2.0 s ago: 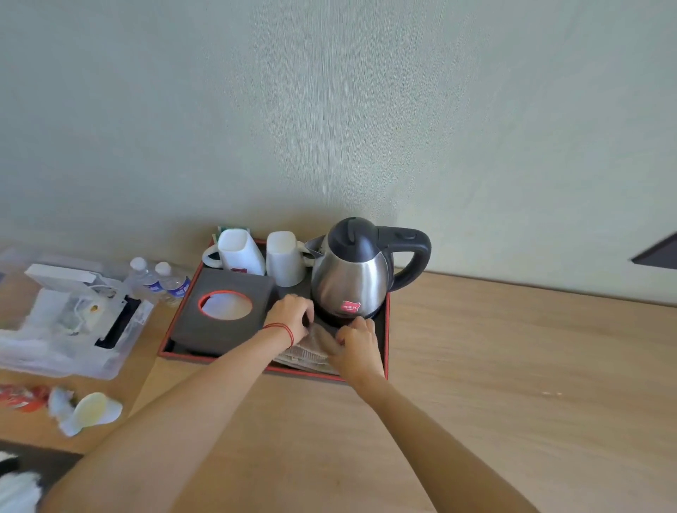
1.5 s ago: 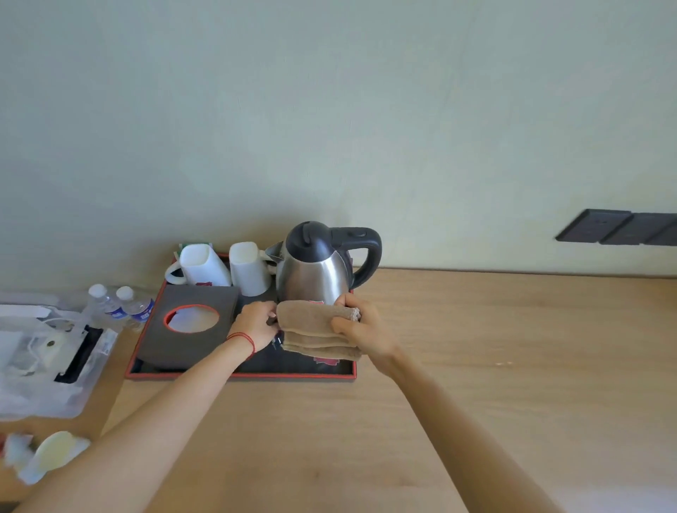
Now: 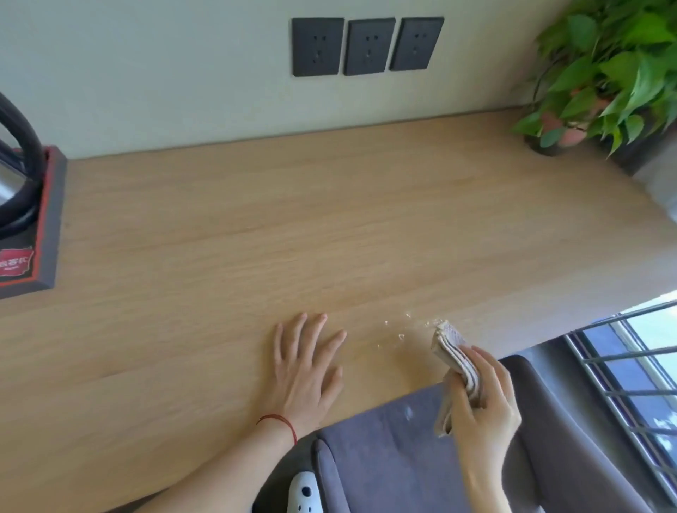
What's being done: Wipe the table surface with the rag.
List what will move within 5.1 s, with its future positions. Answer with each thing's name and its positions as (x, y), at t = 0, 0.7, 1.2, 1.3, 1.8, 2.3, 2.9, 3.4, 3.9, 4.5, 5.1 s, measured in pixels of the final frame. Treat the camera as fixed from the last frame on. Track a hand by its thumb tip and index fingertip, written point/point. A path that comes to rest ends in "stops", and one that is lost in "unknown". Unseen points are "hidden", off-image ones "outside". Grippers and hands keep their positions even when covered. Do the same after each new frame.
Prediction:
beige folded rag: (454, 365) (413, 317) (415, 294) (395, 313) (503, 294) (426, 311) (436, 328) (481, 331) (407, 367) (357, 378) (464, 344)
left hand: (338, 374)/(340, 341) (339, 372)/(336, 341) (337, 371)/(337, 338) (334, 372)/(336, 340) (332, 368)/(336, 338) (333, 368)/(336, 339) (333, 370)/(337, 340) (329, 366)/(337, 337) (330, 366)/(337, 338) (328, 370)/(329, 346) (328, 364)/(337, 337)
right hand: (452, 374)/(459, 349) (412, 341)/(406, 305) (415, 314)/(400, 289) (407, 335)/(380, 314) (508, 313)/(494, 286) (432, 335)/(421, 301) (440, 356)/(424, 320) (494, 371)/(472, 329) (412, 357)/(416, 344) (373, 379)/(355, 360) (483, 344)/(467, 324)

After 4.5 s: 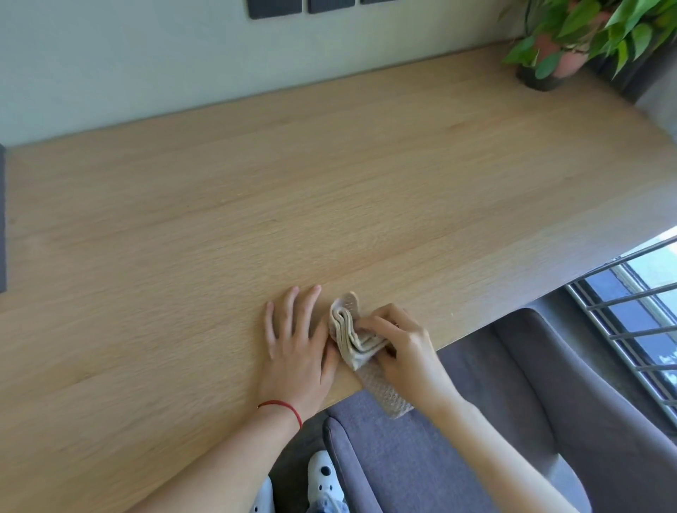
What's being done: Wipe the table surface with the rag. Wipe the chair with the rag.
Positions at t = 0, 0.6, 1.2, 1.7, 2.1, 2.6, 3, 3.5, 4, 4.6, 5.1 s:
beige folded rag: (362, 349) (474, 299) (474, 360) (473, 437) (445, 362) (436, 361) (425, 366) (417, 360) (421, 372) (421, 380) (444, 371)
left hand: (329, 344)/(327, 319) (327, 337)/(335, 309) (345, 364)/(354, 334) (391, 505)/outside (385, 487)/(373, 505) (386, 487)/(375, 503) (386, 488)/(375, 503) (389, 485)/(374, 499) (391, 485)/(373, 503) (391, 486)/(374, 501) (393, 490)/(376, 504)
right hand: (379, 348)/(357, 330) (494, 297)/(475, 278) (485, 345)/(482, 331) (475, 428)/(473, 424) (441, 375)/(437, 355) (446, 383)/(430, 360) (438, 384)/(420, 363) (431, 378)/(414, 358) (438, 391)/(421, 365) (423, 395)/(419, 378) (446, 390)/(443, 377)

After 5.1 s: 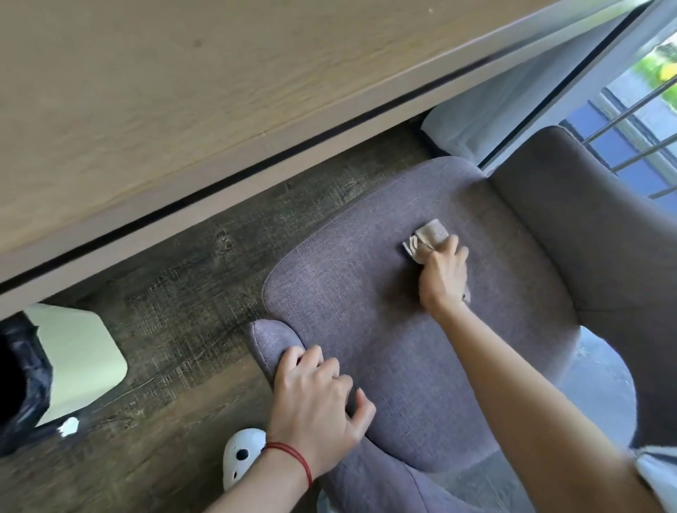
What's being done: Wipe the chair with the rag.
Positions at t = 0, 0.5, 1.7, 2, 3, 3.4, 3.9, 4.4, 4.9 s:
beige folded rag: (427, 243) (378, 275) (388, 266) (408, 274) (533, 333) hidden outside outside outside
left hand: (359, 392)/(335, 415) (359, 395)/(333, 417) (356, 393)/(333, 418) (358, 391)/(337, 417) (460, 459)/(462, 440) unknown
right hand: (432, 266)/(427, 252) (393, 289)/(377, 274) (391, 275)/(382, 257) (413, 265)/(402, 248) (543, 290)/(540, 297) unknown

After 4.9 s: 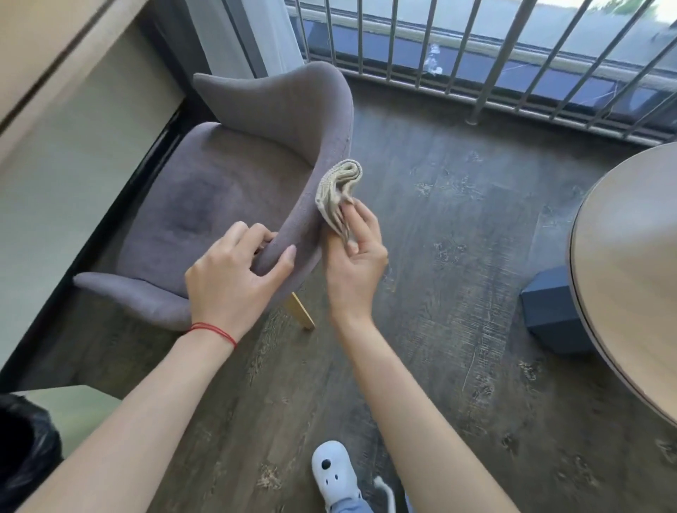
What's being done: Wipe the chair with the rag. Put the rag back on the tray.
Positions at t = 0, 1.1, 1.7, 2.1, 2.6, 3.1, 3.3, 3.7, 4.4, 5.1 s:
beige folded rag: (337, 197) (343, 165) (297, 232) (192, 231) hidden outside outside outside outside outside
left hand: (290, 243)/(274, 250) (271, 242)/(278, 234) (263, 242)/(276, 252) (191, 213)/(164, 217) unknown
right hand: (336, 226)/(334, 201) (344, 196)/(340, 172) (301, 268)/(282, 244) (259, 256)/(200, 225) unknown

